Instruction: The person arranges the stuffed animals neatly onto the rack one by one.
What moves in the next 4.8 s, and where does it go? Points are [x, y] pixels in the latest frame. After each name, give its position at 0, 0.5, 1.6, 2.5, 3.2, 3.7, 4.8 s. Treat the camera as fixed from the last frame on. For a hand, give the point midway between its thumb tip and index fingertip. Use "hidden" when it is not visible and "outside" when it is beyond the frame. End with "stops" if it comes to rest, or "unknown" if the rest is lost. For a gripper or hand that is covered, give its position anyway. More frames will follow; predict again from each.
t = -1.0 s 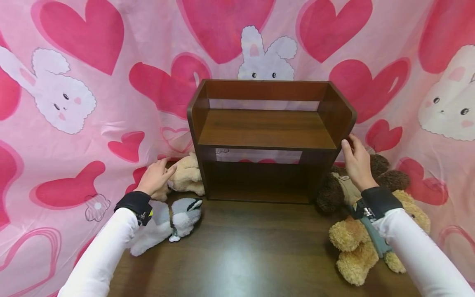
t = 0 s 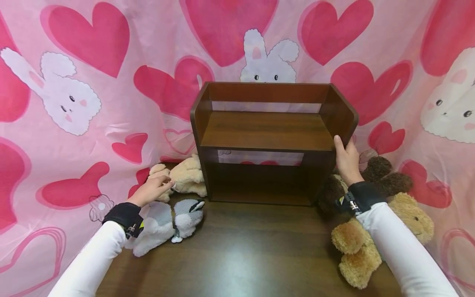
left hand: [170, 183] [172, 197] [176, 220] [175, 222] [171, 221] [173, 222] [175, 225]

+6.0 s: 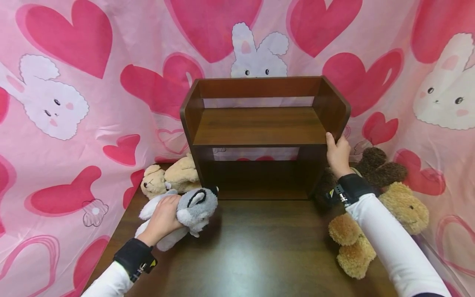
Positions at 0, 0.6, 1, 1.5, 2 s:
gray and white husky plush: [180, 214] [189, 210] [193, 207] [197, 203] [199, 197]
left hand: [185, 213] [193, 207] [194, 204] [197, 200] [197, 194]

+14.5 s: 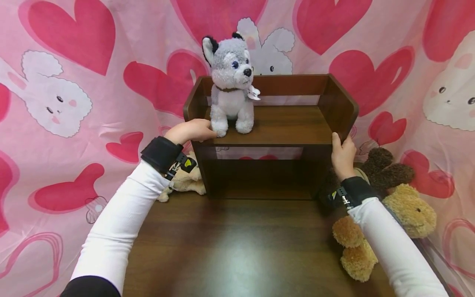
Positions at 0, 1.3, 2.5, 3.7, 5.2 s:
left hand: [209, 136] [209, 154] [190, 172] [173, 164] [167, 168]

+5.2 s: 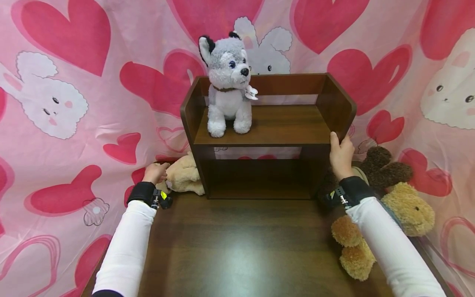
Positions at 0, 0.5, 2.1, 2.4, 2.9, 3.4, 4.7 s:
left hand: [165, 169] [167, 175] [165, 181] [167, 181] [168, 181] [169, 177] [173, 178]

